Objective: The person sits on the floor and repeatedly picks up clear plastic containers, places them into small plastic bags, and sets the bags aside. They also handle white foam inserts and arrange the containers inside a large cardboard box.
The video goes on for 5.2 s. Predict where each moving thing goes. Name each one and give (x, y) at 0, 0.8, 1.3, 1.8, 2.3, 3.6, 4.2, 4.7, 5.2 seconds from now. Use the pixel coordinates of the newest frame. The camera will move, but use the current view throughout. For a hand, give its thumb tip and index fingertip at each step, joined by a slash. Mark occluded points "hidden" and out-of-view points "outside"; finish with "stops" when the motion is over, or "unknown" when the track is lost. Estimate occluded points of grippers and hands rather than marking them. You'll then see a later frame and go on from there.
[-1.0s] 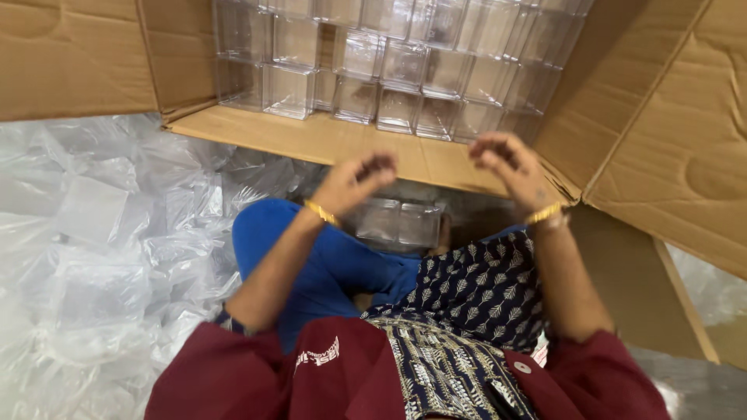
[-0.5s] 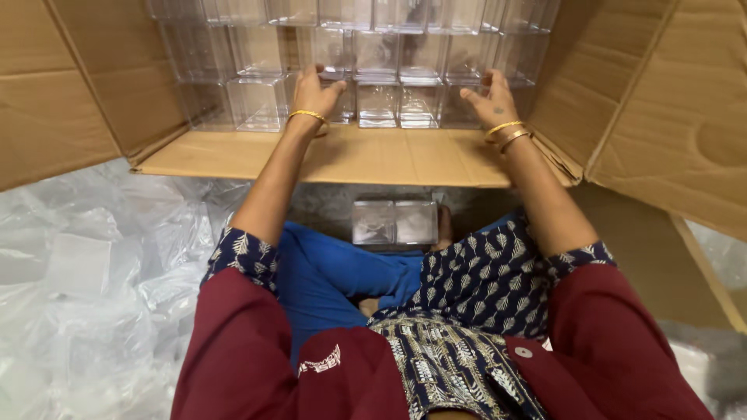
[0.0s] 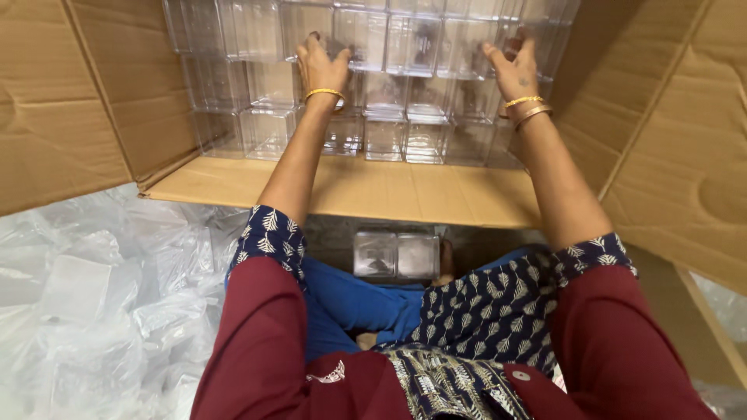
left hand: (351, 43)/(314, 22) (380, 46)/(342, 15) (406, 32)/(384, 10) (367, 44)/(335, 1) (343, 70)/(348, 3) (332, 70)/outside (348, 61)/outside (352, 55)/outside (348, 63)/outside
right hand: (482, 41)/(515, 22) (465, 46)/(503, 23) (459, 34)/(506, 1) (453, 55)/(496, 30) (448, 59)/(487, 40) (422, 56)/(469, 27) (423, 53)/(473, 26) (428, 51)/(476, 26) (427, 50)/(480, 26)

